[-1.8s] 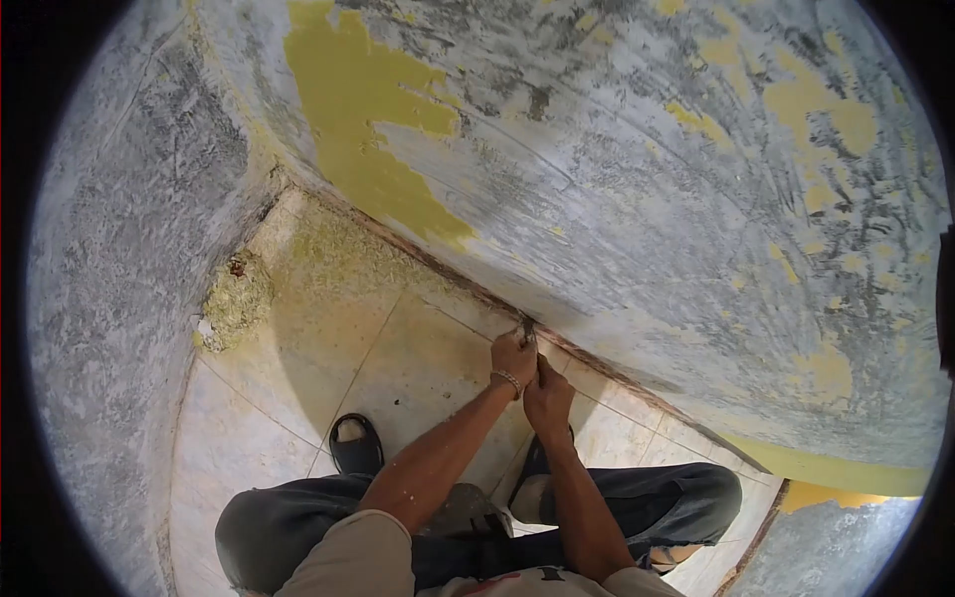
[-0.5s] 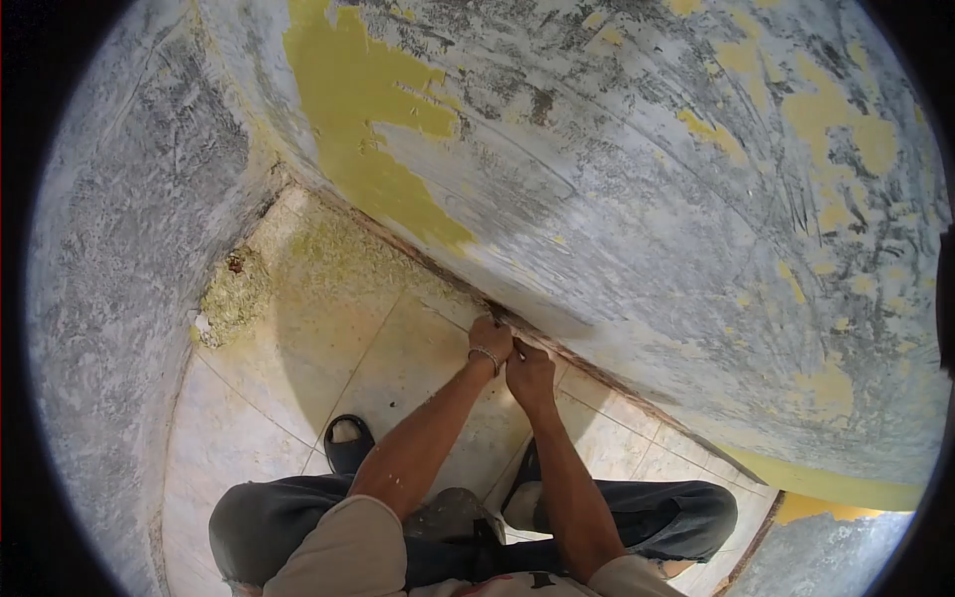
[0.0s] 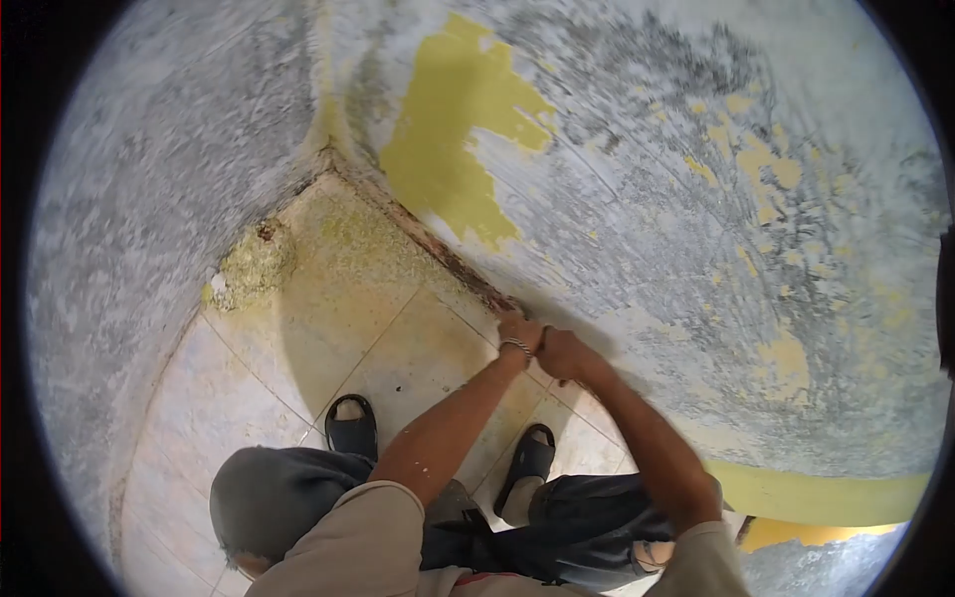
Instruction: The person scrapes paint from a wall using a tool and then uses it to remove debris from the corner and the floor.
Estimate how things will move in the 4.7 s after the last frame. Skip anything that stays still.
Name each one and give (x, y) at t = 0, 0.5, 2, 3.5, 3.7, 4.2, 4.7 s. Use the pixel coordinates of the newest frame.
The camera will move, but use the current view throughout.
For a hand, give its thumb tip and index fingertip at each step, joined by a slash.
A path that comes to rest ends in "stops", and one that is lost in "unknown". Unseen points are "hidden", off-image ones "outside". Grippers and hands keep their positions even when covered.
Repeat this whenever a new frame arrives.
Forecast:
metal paint scraper with wooden handle: (537, 337) (538, 361) (482, 317) (483, 318) (490, 332) (490, 322) (488, 315)
left hand: (537, 319)/(527, 327) (535, 339)/(526, 344) (479, 296)/(477, 307) (489, 314)/(478, 313) (499, 332)/(485, 325) (495, 310)/(486, 315) (485, 297)/(479, 306)
right hand: (538, 352)/(539, 353) (536, 365)/(526, 354) (486, 310)/(475, 308) (488, 343)/(485, 336) (497, 356)/(488, 347) (498, 329)/(485, 325) (489, 315)/(482, 312)

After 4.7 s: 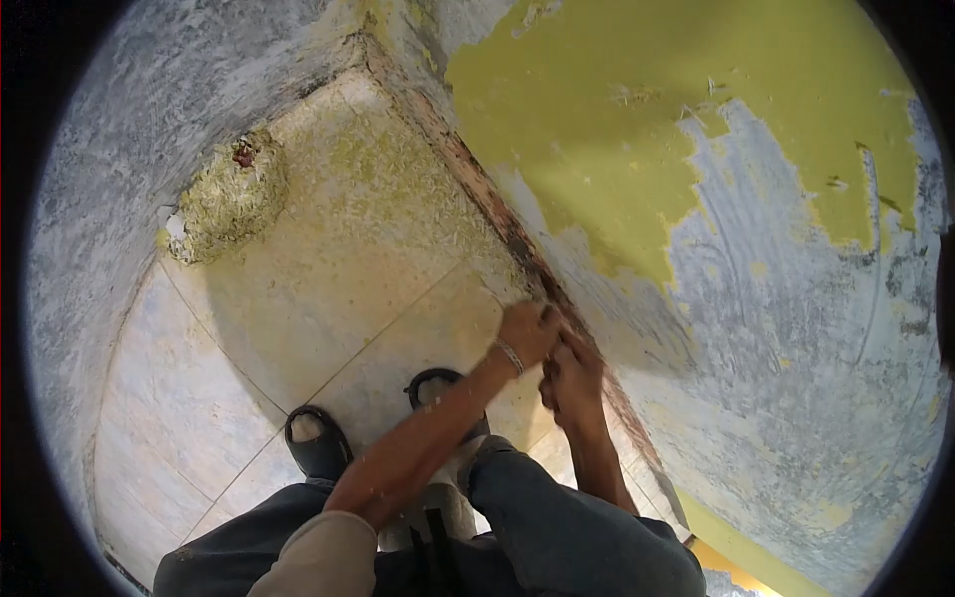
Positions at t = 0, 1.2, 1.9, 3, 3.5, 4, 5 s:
metal paint scraper with wooden handle: (554, 337) (541, 332) (498, 278) (516, 342) (500, 372) (594, 399) (460, 246)
left hand: (555, 310)/(542, 317) (549, 330)/(540, 329) (508, 263)/(491, 267) (486, 343)/(476, 327) (130, 409)/(130, 400) (199, 431)/(160, 406) (210, 420)/(165, 397)
right hand: (558, 345)/(546, 331) (542, 369)/(538, 343) (467, 304)/(485, 277) (523, 326)/(525, 324) (493, 385)/(490, 355) (609, 440)/(603, 430) (479, 232)/(488, 210)

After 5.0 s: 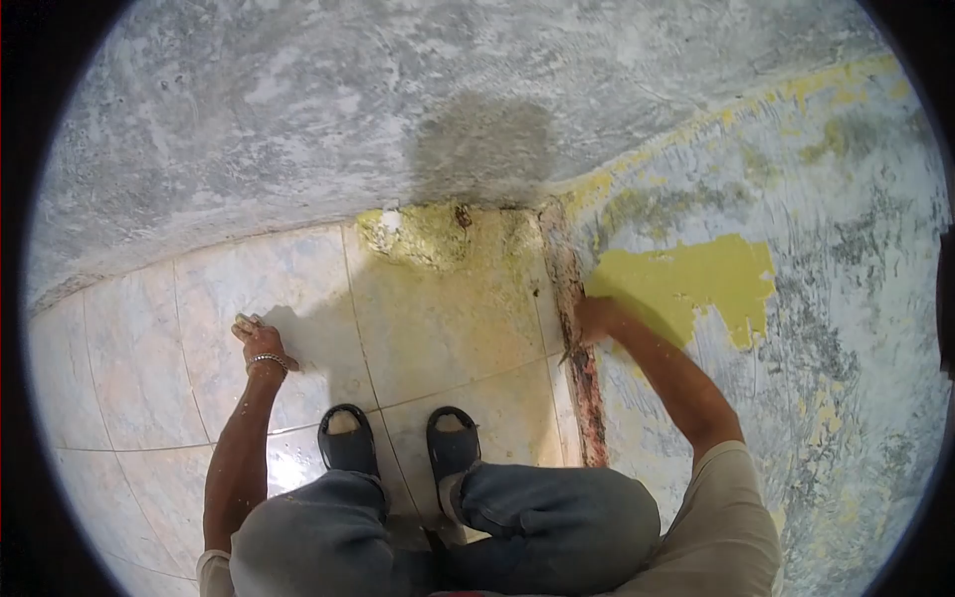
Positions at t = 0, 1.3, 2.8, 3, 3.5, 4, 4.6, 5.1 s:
metal paint scraper with wooden handle: (575, 340) (525, 261) (529, 244) (506, 236) (498, 244) (495, 240) (509, 237) (480, 214)
right hand: (589, 336)/(594, 328) (541, 259)/(540, 252) (529, 230)/(529, 223) (499, 219)/(498, 218) (502, 226)/(498, 220) (506, 232)/(521, 227) (522, 242)/(518, 231) (487, 213)/(486, 205)

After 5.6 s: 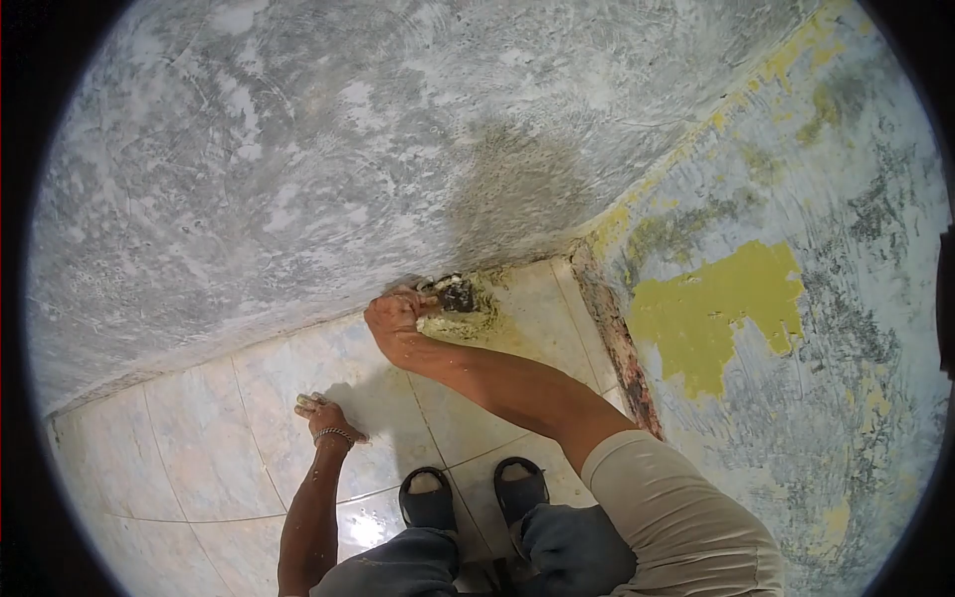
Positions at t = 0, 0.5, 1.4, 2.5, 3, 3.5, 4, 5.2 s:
metal paint scraper with wooden handle: (440, 298) (552, 275) (448, 290) (499, 307) (440, 312) (602, 408) hidden (460, 304)
pile of yellow-green paint scrapings: (455, 310) (441, 310) (467, 309) (441, 309) (427, 316) (443, 308) (443, 308) (433, 310)
right hand: (416, 308)/(415, 298) (563, 267)/(573, 262) (415, 294)/(421, 289) (497, 298)/(501, 305) (407, 280)/(416, 283) (630, 425)/(628, 436) (579, 271)/(582, 269) (472, 295)/(471, 289)

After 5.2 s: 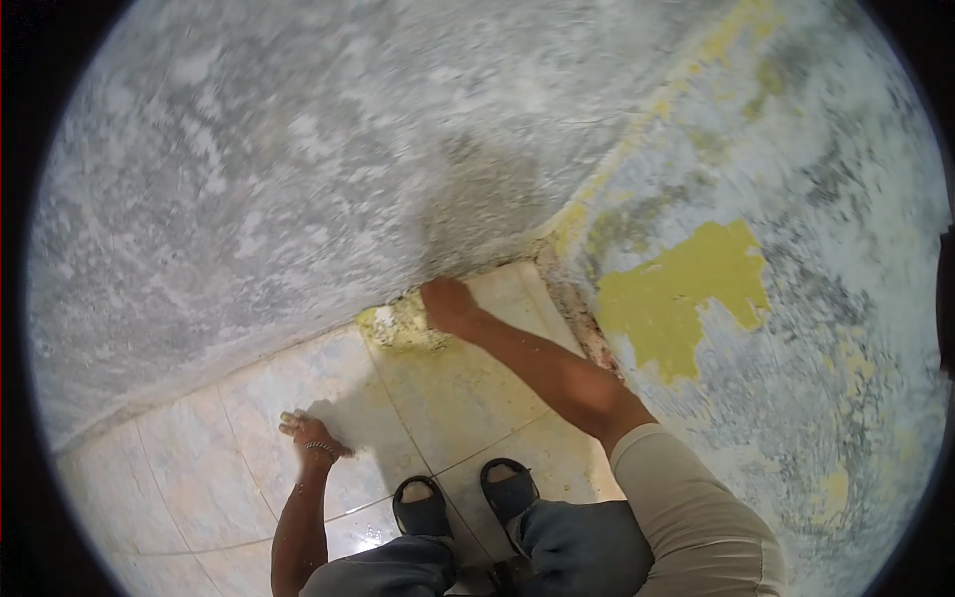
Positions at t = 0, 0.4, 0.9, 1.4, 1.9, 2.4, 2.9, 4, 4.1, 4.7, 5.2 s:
metal paint scraper with wooden handle: (427, 313) (616, 412) (620, 403) (623, 395) (618, 390) (596, 359) (621, 375) (595, 333) (612, 361) (597, 325) (647, 403)
left hand: (351, 457)/(299, 416) (329, 450)/(303, 422) (576, 339)/(562, 330) (640, 392)/(622, 385) (622, 383)/(613, 385) (600, 351)/(593, 352) (623, 377)/(613, 376) (601, 331)/(595, 334) (616, 353)/(609, 353) (604, 323)/(597, 326) (654, 393)/(645, 395)
right hand: (437, 304)/(436, 298) (628, 434)/(633, 446) (691, 503)/(683, 488) (630, 409)/(617, 404) (624, 396)/(613, 402) (600, 361)/(589, 359) (624, 387)/(612, 386) (598, 348)/(588, 355) (613, 369)/(603, 375) (600, 338)/(591, 345) (650, 413)/(638, 415)

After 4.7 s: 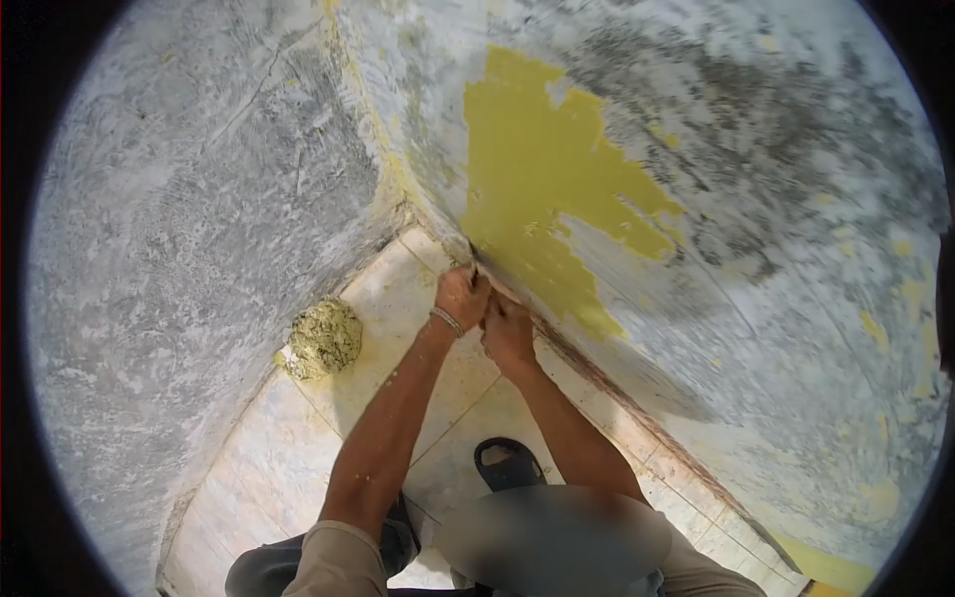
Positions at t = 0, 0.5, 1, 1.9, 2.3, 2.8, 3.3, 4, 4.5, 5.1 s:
metal paint scraper with wooden handle: (480, 285) (578, 374) (566, 368) (566, 357) (607, 397) (557, 347) (564, 362) (594, 380) (475, 278) (593, 447)
left hand: (488, 281)/(482, 286) (582, 359)/(571, 364) (574, 358)/(562, 365) (571, 344)/(559, 344) (615, 391)/(600, 391) (563, 340)/(553, 341) (578, 358)/(564, 358) (606, 369)/(594, 375) (485, 277)/(477, 285) (588, 388)/(581, 389)
right hand: (492, 301)/(485, 312) (586, 386)/(569, 393) (573, 384)/(557, 379) (573, 369)/(556, 375) (611, 414)/(593, 428) (566, 361)/(547, 367) (579, 382)/(564, 379) (608, 387)/(586, 400) (489, 299)/(477, 307) (603, 484)/(611, 449)

